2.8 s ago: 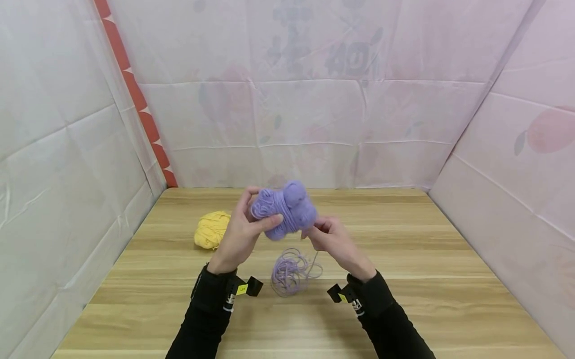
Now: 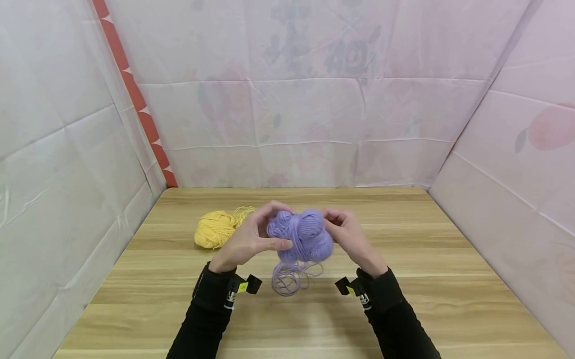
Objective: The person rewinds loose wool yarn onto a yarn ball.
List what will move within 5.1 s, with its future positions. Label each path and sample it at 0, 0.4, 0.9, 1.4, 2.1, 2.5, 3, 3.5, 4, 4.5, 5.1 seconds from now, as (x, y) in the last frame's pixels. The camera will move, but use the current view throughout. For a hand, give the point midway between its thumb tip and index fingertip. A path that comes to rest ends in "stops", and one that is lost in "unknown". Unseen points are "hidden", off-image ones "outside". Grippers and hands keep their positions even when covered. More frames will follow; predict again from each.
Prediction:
purple yarn ball: (302, 235) (303, 230) (301, 222) (288, 209) (276, 197) (289, 206) (302, 238) (301, 240) (289, 211) (282, 201) (281, 197)
left hand: (302, 233) (298, 230) (295, 227) (283, 215) (274, 201) (282, 205) (302, 225) (306, 231) (288, 204) (278, 196) (272, 195)
right hand: (325, 225) (334, 217) (340, 212) (330, 220) (303, 238) (306, 238) (327, 239) (336, 222) (321, 232) (311, 232) (311, 231)

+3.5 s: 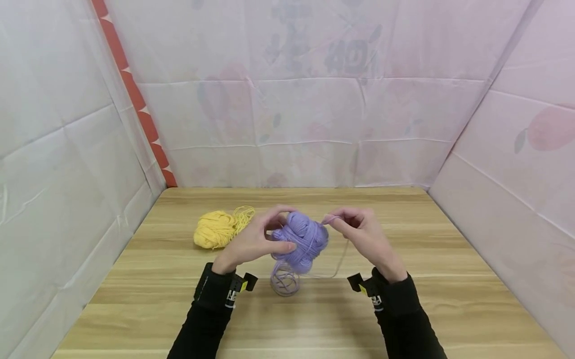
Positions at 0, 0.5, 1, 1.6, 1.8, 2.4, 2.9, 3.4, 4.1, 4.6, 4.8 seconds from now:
purple yarn ball: (300, 241) (289, 212) (282, 201) (280, 197) (286, 203) (307, 244) (300, 235) (291, 215) (283, 203) (289, 214) (293, 228)
left hand: (306, 232) (288, 204) (277, 197) (271, 195) (277, 199) (309, 234) (304, 229) (290, 212) (275, 205) (280, 210) (287, 220)
right hand: (335, 222) (321, 233) (311, 233) (310, 232) (313, 230) (332, 213) (335, 214) (324, 229) (312, 237) (318, 242) (324, 245)

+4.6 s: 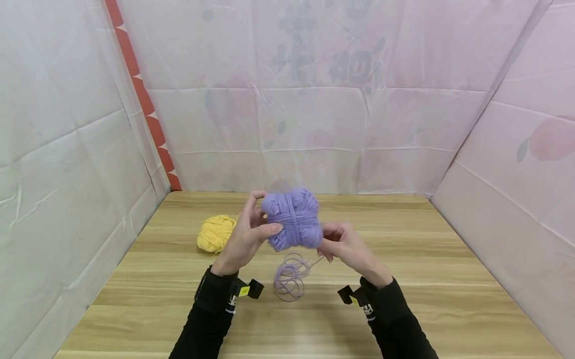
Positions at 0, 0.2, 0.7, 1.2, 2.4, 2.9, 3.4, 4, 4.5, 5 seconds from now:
purple yarn ball: (293, 218) (297, 232) (303, 257) (297, 245) (286, 210) (299, 231) (305, 257) (294, 230) (287, 211) (287, 209)
left hand: (285, 214) (291, 224) (306, 247) (303, 236) (280, 210) (293, 223) (307, 249) (295, 225) (281, 209) (280, 207)
right hand: (321, 247) (327, 250) (326, 238) (326, 232) (312, 243) (326, 246) (326, 232) (319, 233) (310, 242) (311, 243)

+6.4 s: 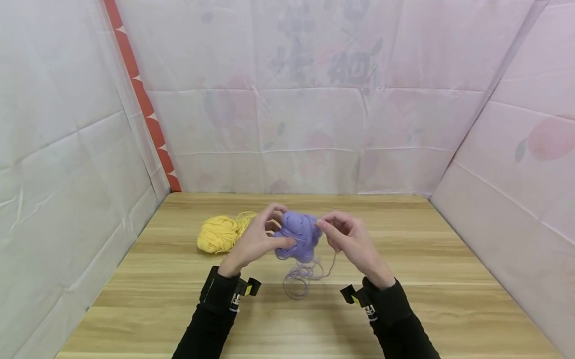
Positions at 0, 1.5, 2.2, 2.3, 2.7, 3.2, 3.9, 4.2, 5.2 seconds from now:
purple yarn ball: (298, 236) (291, 216) (300, 259) (301, 263) (296, 253) (290, 224) (286, 210) (292, 220) (302, 253)
left hand: (301, 230) (284, 212) (302, 247) (304, 252) (303, 245) (290, 219) (278, 207) (285, 213) (308, 244)
right hand: (328, 228) (316, 244) (327, 254) (326, 250) (323, 236) (316, 241) (308, 248) (316, 247) (330, 227)

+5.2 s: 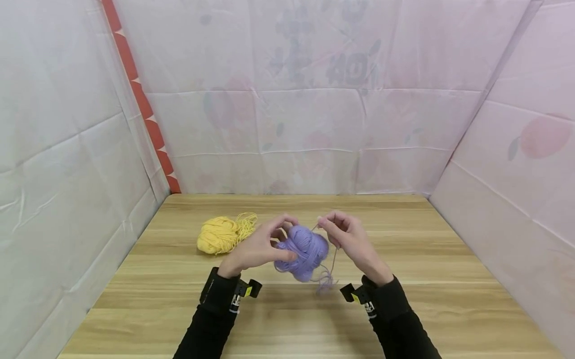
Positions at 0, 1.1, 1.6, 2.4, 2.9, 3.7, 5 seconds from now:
purple yarn ball: (301, 252) (287, 214) (291, 214) (301, 261) (296, 244) (286, 216) (301, 265)
left hand: (307, 244) (283, 211) (283, 211) (307, 251) (303, 238) (282, 212) (306, 256)
right hand: (329, 226) (311, 246) (314, 247) (327, 244) (326, 235) (311, 250) (327, 244)

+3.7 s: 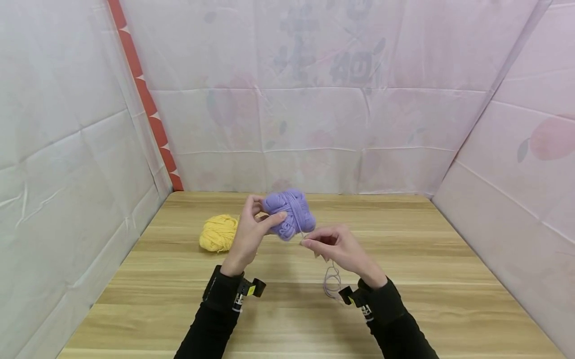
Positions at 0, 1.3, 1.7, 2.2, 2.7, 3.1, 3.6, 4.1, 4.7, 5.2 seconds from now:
purple yarn ball: (288, 214) (303, 264) (299, 251) (297, 231) (293, 218) (292, 214) (300, 229) (304, 256) (297, 234) (292, 216)
left hand: (285, 210) (308, 254) (305, 244) (299, 227) (291, 217) (286, 213) (293, 223) (307, 246) (299, 228) (287, 213)
right hand: (314, 249) (330, 243) (327, 237) (323, 240) (315, 247) (314, 249) (327, 257) (329, 240) (326, 236) (316, 248)

